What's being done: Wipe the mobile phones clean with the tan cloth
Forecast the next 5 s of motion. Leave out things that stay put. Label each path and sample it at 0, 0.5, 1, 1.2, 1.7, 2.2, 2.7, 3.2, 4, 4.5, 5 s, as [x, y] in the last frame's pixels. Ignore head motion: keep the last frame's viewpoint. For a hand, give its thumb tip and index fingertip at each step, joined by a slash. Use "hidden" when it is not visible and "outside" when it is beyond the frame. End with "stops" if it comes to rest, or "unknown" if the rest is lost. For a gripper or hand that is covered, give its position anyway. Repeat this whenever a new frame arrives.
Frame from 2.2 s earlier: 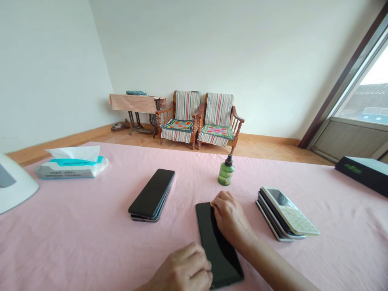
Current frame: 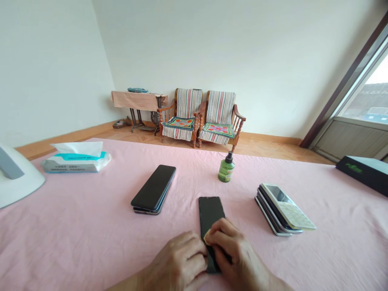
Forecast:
tan cloth: [207, 238] [211, 247] [205, 244] [206, 238] [203, 237] [220, 222] [217, 205] [225, 242] [212, 240] [208, 202] [201, 216]
left hand: [210, 272]/[208, 276] [209, 284]/[208, 219] [214, 278]/[210, 223] [214, 280]/[209, 223] [213, 282]/[209, 222] unknown
right hand: [216, 240]/[204, 247] [222, 252]/[208, 259] [216, 246]/[202, 256] [217, 244]/[202, 251] [214, 243]/[200, 252] [230, 230]/[217, 233] [223, 208]/[214, 211] [236, 247]/[222, 251] [221, 243]/[207, 248] [212, 204]/[204, 207] [208, 217]/[197, 222]

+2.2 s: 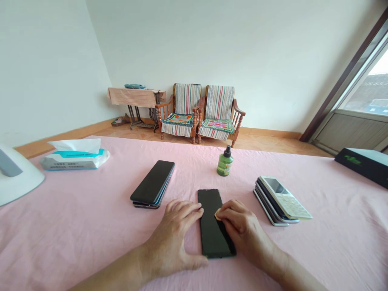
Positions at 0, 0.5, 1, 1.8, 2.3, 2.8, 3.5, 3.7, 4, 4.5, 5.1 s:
tan cloth: [218, 214] [216, 198] [223, 233] [210, 232] [207, 196] [200, 209] [225, 223] [223, 234] [210, 248] [211, 250] [213, 248]
right hand: [228, 222]/[215, 225] [222, 201]/[212, 204] [234, 238]/[221, 242] [219, 234]/[205, 239] [210, 197]/[202, 200] [207, 210]/[196, 215] [233, 231]/[223, 234] [229, 237]/[217, 242] [227, 254]/[211, 265] [224, 254]/[214, 269] [221, 249]/[213, 266]

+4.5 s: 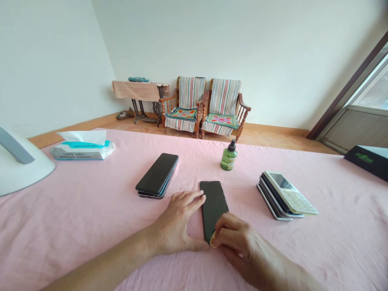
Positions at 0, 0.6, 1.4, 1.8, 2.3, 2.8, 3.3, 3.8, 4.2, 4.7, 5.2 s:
tan cloth: [213, 239] [215, 237] [210, 238] [221, 231] [222, 231] [217, 235] [213, 239] [221, 232] [218, 199] [216, 186] [218, 183]
left hand: [213, 253]/[209, 200] [210, 255]/[210, 200] [207, 252]/[210, 200] [206, 252]/[209, 200] [212, 252]/[209, 201] [209, 250]/[209, 202] [208, 248]/[209, 202] [204, 242]/[214, 227] [206, 241]/[216, 238] [209, 243]/[217, 238] [209, 243]/[216, 238]
right hand: [226, 243]/[215, 256] [223, 239]/[214, 253] [223, 242]/[211, 255] [233, 236]/[220, 243] [233, 236]/[221, 244] [229, 239]/[216, 246] [229, 247]/[220, 257] [232, 236]/[220, 241] [223, 203]/[214, 207] [221, 188]/[213, 191] [222, 186]/[215, 188]

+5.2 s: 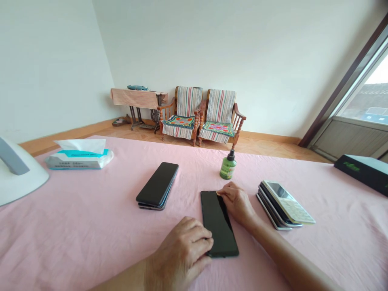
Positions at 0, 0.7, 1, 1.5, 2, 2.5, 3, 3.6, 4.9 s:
tan cloth: [219, 193] [207, 203] [206, 196] [204, 193] [205, 208] [207, 228] [216, 255] [213, 193] [214, 193]
left hand: [213, 257]/[220, 251] [212, 259]/[214, 254] [212, 257]/[215, 253] [212, 259]/[214, 254] [212, 257]/[215, 255] [204, 257]/[210, 231] [209, 263]/[213, 231] [208, 264]/[213, 233] [209, 267]/[213, 232]
right hand: [223, 195]/[217, 198] [212, 202]/[206, 207] [210, 195]/[205, 199] [208, 194]/[202, 198] [208, 193]/[201, 197] [215, 231]/[205, 238] [229, 253]/[216, 263] [217, 193]/[210, 197] [219, 194]/[211, 199]

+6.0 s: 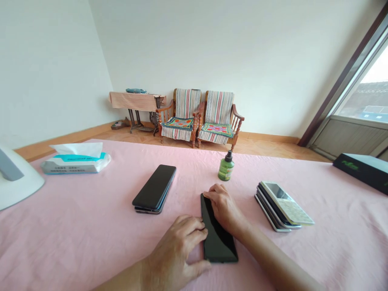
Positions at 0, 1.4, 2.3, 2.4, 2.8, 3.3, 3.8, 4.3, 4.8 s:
black smartphone: [217, 226] [217, 225] [216, 221] [213, 220] [200, 214] [208, 218] [202, 212] stops
tan cloth: hidden [220, 251] [241, 254] [236, 251] [218, 252] [229, 190] hidden hidden hidden
left hand: [207, 270]/[213, 236] [207, 270]/[213, 236] [205, 266]/[213, 235] [205, 264]/[212, 236] [200, 245]/[198, 245] [192, 239]/[195, 249] [188, 224]/[190, 226] [189, 222]/[190, 228] [188, 224]/[190, 231]
right hand: [215, 198]/[206, 204] [230, 256]/[216, 263] [223, 225]/[218, 226] [217, 225]/[214, 226] [202, 224]/[199, 228] [230, 189]/[225, 189] [227, 195]/[218, 191] [224, 198]/[214, 193] [216, 210]/[203, 203]

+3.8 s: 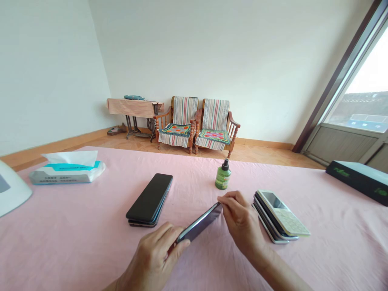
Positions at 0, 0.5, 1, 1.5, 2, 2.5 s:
black smartphone: [199, 225] [199, 226] [201, 226] [207, 221] [208, 220] [202, 223]
left hand: [185, 238]/[187, 240] [185, 236]/[186, 242] [185, 238]/[187, 245] [185, 239]/[187, 250] [186, 239]/[188, 250] [186, 236]/[193, 230]
right hand: [224, 205]/[215, 201] [221, 209]/[212, 204] [213, 222]/[200, 215] [202, 239]/[187, 227] [200, 245]/[184, 232] [226, 199]/[220, 195]

